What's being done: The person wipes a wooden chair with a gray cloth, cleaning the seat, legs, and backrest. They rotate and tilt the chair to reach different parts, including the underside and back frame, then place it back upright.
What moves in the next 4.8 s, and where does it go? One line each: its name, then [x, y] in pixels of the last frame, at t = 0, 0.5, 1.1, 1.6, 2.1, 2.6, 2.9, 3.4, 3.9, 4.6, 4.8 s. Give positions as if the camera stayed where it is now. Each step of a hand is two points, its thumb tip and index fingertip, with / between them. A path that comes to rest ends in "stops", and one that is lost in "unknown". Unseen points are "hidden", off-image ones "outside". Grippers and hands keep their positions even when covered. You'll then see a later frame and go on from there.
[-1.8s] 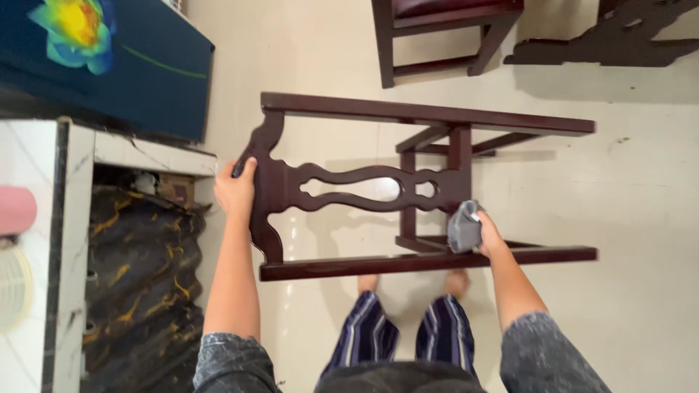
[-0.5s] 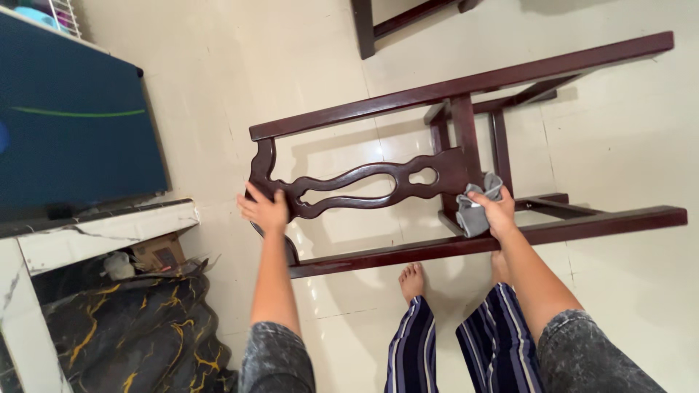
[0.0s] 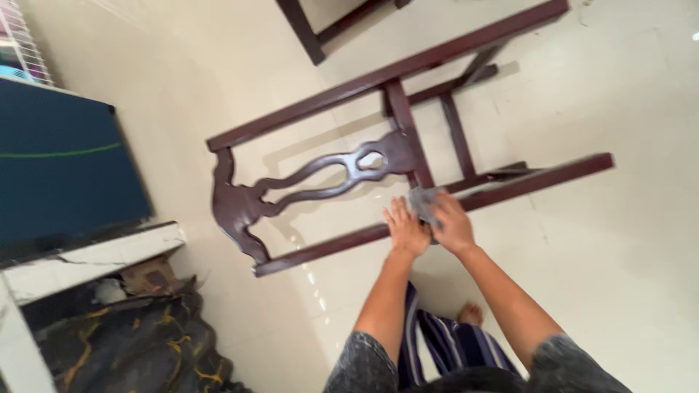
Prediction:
dark wooden chair frame without seat: [395, 153] [380, 130] [381, 124] [379, 122] [379, 130] [376, 137] [382, 133] [386, 152] [386, 157] stops
gray cloth: [425, 204] [540, 143] [547, 136] [495, 154] [414, 189] [507, 155] [453, 184] [442, 165] [402, 158] [351, 94] [432, 64]
left hand: [428, 226]/[414, 203] [411, 202]/[393, 187] [409, 191]/[388, 178] [414, 198]/[385, 177] [411, 194]/[389, 184] [416, 194]/[389, 190] [420, 193]/[393, 192] [432, 212]/[401, 197] [424, 191]/[375, 154] [411, 205]/[373, 151] [415, 203]/[376, 150]
right hand: [435, 223]/[433, 206] [543, 153]/[541, 138] [554, 152]/[548, 133] [502, 174]/[510, 134] [424, 192]/[417, 180] [492, 155]/[499, 148] [460, 191]/[457, 176] [448, 144]/[465, 138] [399, 145]/[406, 132] [365, 101]/[351, 85] [447, 75]/[439, 57]

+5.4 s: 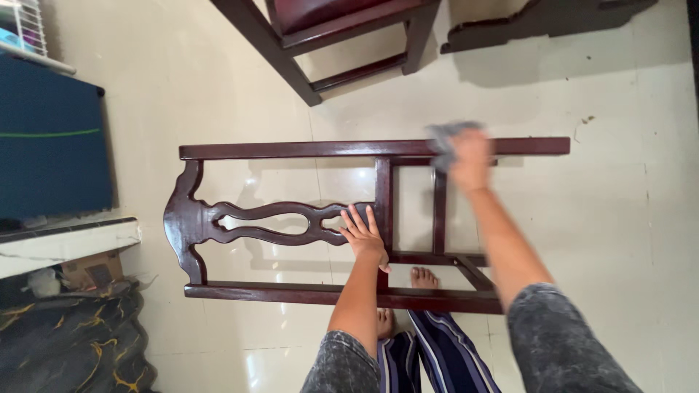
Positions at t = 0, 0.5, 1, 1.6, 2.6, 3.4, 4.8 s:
dark wooden chair frame without seat: [371, 222] [372, 221] [374, 225] [392, 222] [470, 218] [624, 330] [635, 312]
gray cloth: [448, 144] [416, 154] [502, 161] [388, 142] [492, 112] [566, 352] outside
left hand: [386, 272]/[365, 208] [387, 270]/[364, 206] [389, 273]/[366, 208] [296, 266]/[261, 282] [339, 296]/[332, 285] [522, 331]/[518, 301] [473, 308]/[480, 284]
right hand: [455, 159]/[450, 136] [433, 180]/[421, 166] [507, 163]/[519, 155] [380, 158]/[373, 126] [477, 118]/[485, 76] [513, 387]/[572, 361] outside

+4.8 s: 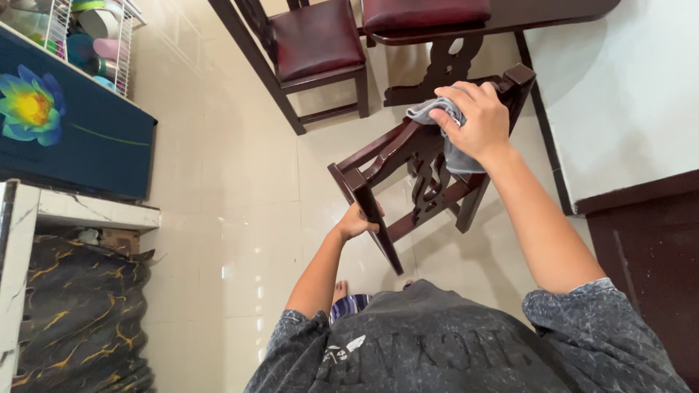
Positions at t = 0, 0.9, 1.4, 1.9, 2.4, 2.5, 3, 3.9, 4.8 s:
dark wooden chair frame without seat: [428, 180] [418, 204] [453, 188] [450, 190] [455, 195] [454, 193] [462, 192] [444, 213] [446, 219]
gray cloth: [448, 129] [461, 192] [434, 206] [444, 207] [510, 183] [488, 196] [565, 168] [539, 177] [568, 254]
left hand: [377, 230]/[381, 213] [373, 241]/[381, 222] [415, 188]/[421, 195] [419, 198]/[420, 201] [426, 210]/[422, 207] [425, 208]/[422, 206] [415, 209]/[414, 211] [425, 242]/[419, 228] [450, 259]/[450, 236]
right hand: [432, 113]/[441, 92] [460, 179]/[475, 166] [435, 206]/[445, 199] [442, 208]/[458, 204] [533, 171]/[542, 172] [479, 194]/[490, 192] [604, 152]/[589, 146] [529, 172]/[542, 167] [577, 240]/[598, 253]

